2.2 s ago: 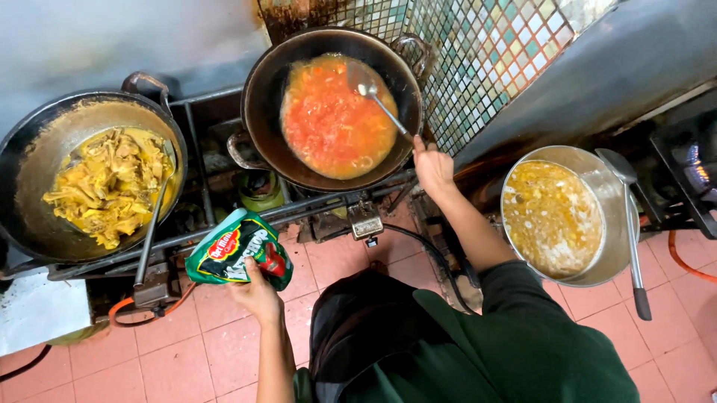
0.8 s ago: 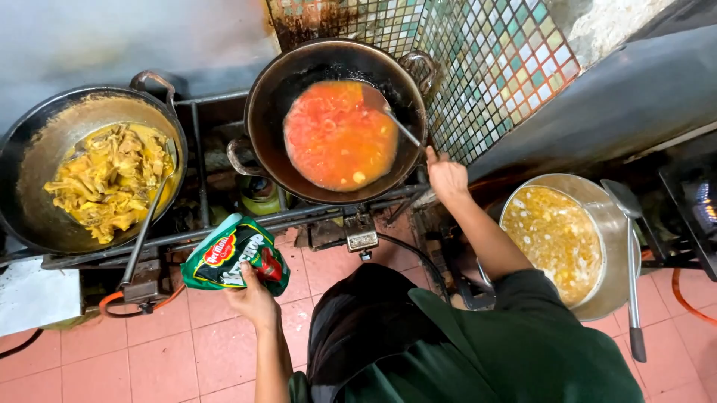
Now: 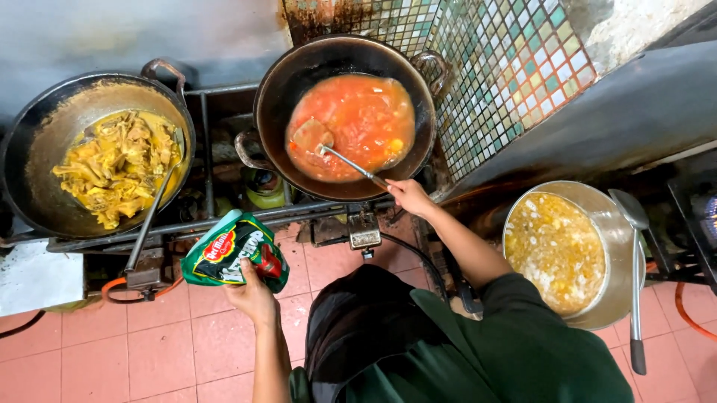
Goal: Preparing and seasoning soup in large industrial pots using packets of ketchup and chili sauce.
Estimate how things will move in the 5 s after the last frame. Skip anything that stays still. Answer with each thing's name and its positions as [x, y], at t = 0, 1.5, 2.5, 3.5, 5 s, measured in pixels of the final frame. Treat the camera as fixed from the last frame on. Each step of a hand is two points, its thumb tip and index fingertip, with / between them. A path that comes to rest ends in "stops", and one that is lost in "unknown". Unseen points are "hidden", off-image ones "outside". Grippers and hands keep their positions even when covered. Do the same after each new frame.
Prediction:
metal spatula with wooden handle: [347, 162] [347, 135] [365, 180] stops
green and black Del Monte ketchup pouch: [235, 254] [244, 247] [383, 280] outside outside
left hand: [244, 260]/[244, 260] [252, 255]/[250, 254] [374, 287]/[380, 281] outside outside
right hand: [388, 187]/[386, 180] [388, 166]/[384, 158] [413, 308]/[434, 284] outside outside

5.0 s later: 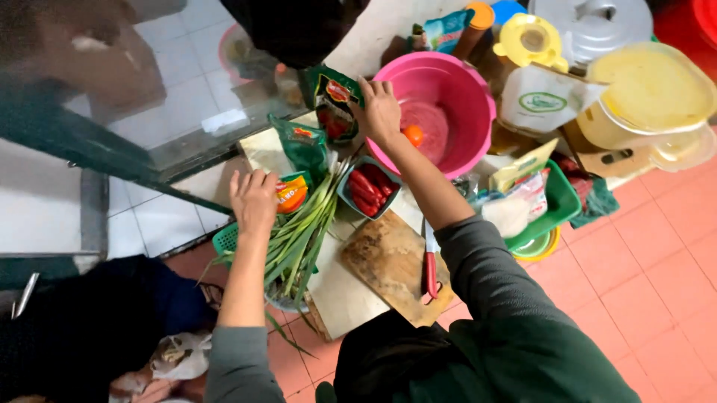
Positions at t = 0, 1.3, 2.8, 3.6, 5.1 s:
green and orange Del Monte chili sauce pouch: [290, 193] outside outside outside outside
left hand: [272, 188]/[274, 180] outside outside outside outside
right hand: [353, 102]/[358, 82] outside outside outside outside

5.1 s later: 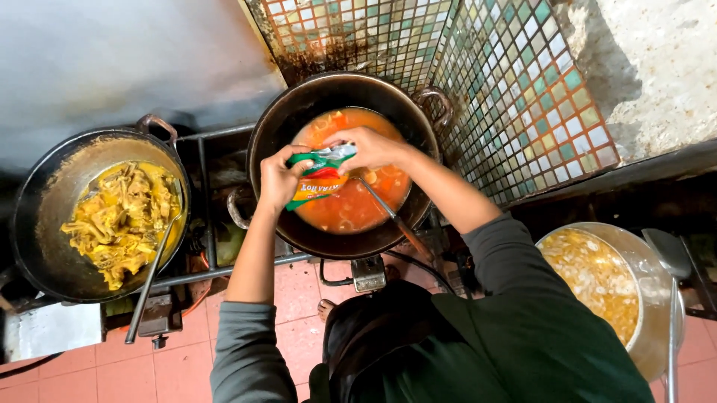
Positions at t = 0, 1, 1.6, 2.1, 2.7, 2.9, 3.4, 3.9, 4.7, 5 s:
green and orange Del Monte chili sauce pouch: [318, 177] [323, 174] [319, 176] [315, 175] [309, 185] [312, 176] [315, 158] [318, 173] [312, 168] [309, 173]
left hand: [311, 163]/[307, 150] [320, 157]/[308, 142] [303, 156]/[313, 143] [300, 165]/[311, 156] [308, 161]/[300, 158] [305, 160]/[305, 156] [290, 140]/[291, 143] [296, 151]/[294, 148] [291, 161]/[296, 154] [307, 160]/[294, 153]
right hand: [340, 174]/[325, 146] [330, 149]/[329, 148] [349, 140]/[338, 139] [327, 159]/[318, 142] [317, 161]/[316, 153] [334, 154]/[315, 148] [327, 138]/[316, 138] [315, 140]/[319, 139] [335, 148]/[326, 148] [328, 149]/[310, 137]

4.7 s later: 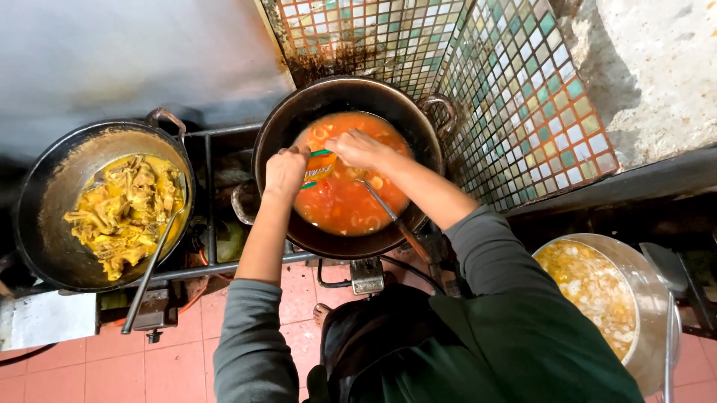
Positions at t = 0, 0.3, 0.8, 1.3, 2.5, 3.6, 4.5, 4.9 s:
green and orange Del Monte chili sauce pouch: [317, 169] [315, 173] [320, 175] [316, 183] [316, 185] [312, 188] [318, 175] [303, 157]
left hand: [298, 161]/[303, 154] [313, 161]/[300, 153] [299, 170]/[303, 164] [318, 171]/[304, 170] [316, 177]/[306, 170] [316, 181]/[305, 183] [309, 185]/[307, 181] [304, 160]/[292, 167]
right hand: [341, 150]/[332, 150] [334, 151]/[318, 138] [343, 163]/[328, 159] [335, 163]/[328, 158] [325, 172]/[312, 158] [329, 177]/[324, 175] [338, 173]/[319, 159] [416, 250]/[404, 225]

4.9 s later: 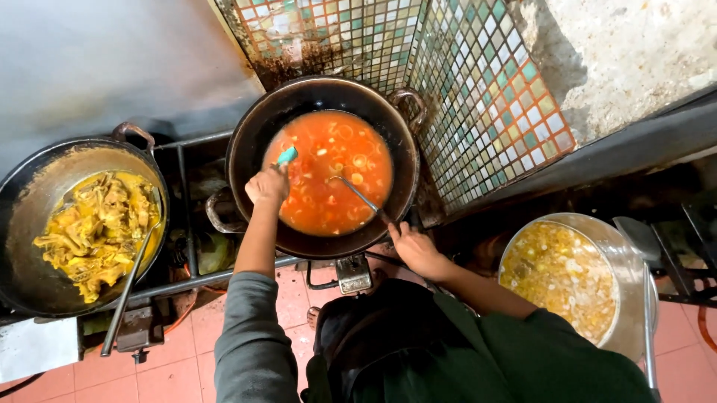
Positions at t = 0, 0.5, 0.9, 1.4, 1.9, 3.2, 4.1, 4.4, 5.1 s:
metal spatula with wooden handle: [365, 200] [380, 190] [355, 227] [336, 200] [385, 173] [396, 178] [342, 204] [363, 181] [386, 186]
green and orange Del Monte chili sauce pouch: [283, 160] [284, 161] [278, 156] [280, 157] [285, 166] [299, 163] [283, 166] [288, 174] [305, 171]
left hand: [284, 163]/[273, 171] [287, 168]/[268, 168] [277, 163]/[277, 165] [284, 166]/[271, 164] [284, 172]/[278, 177] [299, 172]/[284, 170] [282, 178]/[269, 185] [289, 192]/[278, 183] [298, 185]/[295, 180]
right hand: [405, 244]/[391, 220] [415, 223]/[426, 223] [382, 244]/[393, 248] [371, 225]/[379, 234] [415, 210]/[427, 212] [424, 213]/[440, 218] [376, 223]/[382, 238] [398, 217]/[414, 215] [406, 203]/[416, 207]

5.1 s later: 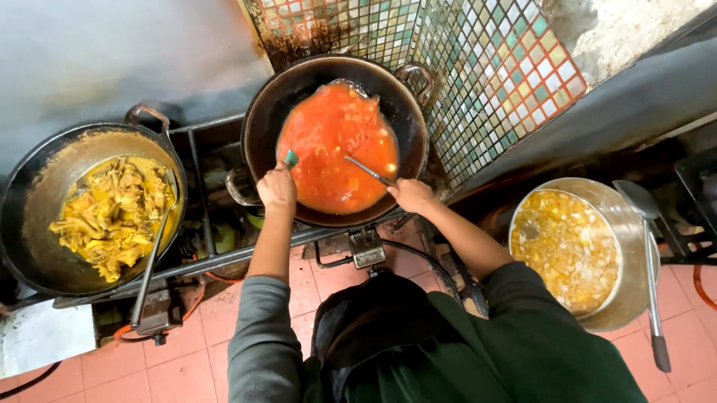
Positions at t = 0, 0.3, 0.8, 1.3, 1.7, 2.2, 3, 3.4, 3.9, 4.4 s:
metal spatula with wooden handle: [367, 170] [339, 167] [361, 144] [404, 176] [372, 170] [378, 126] [374, 197] [348, 190] [371, 155] [380, 179]
green and orange Del Monte chili sauce pouch: [289, 161] [286, 165] [285, 188] [279, 207] [288, 210] [288, 214] [287, 213] [278, 219] stops
left hand: [283, 175]/[280, 170] [286, 179]/[276, 181] [288, 194]/[288, 196] [284, 212]/[284, 211] [293, 218]/[291, 213] [290, 220]/[292, 216] [289, 220]/[291, 217] [281, 226]/[281, 221] [288, 222]/[289, 217] [284, 225]/[284, 220]
right hand: [389, 187]/[399, 192] [369, 185]/[380, 195] [402, 178]/[415, 179] [462, 196]/[442, 184] [417, 194]/[402, 179] [426, 155]/[412, 136] [404, 214]/[402, 204] [387, 213]/[383, 202] [415, 192]/[414, 175] [409, 199]/[408, 187]

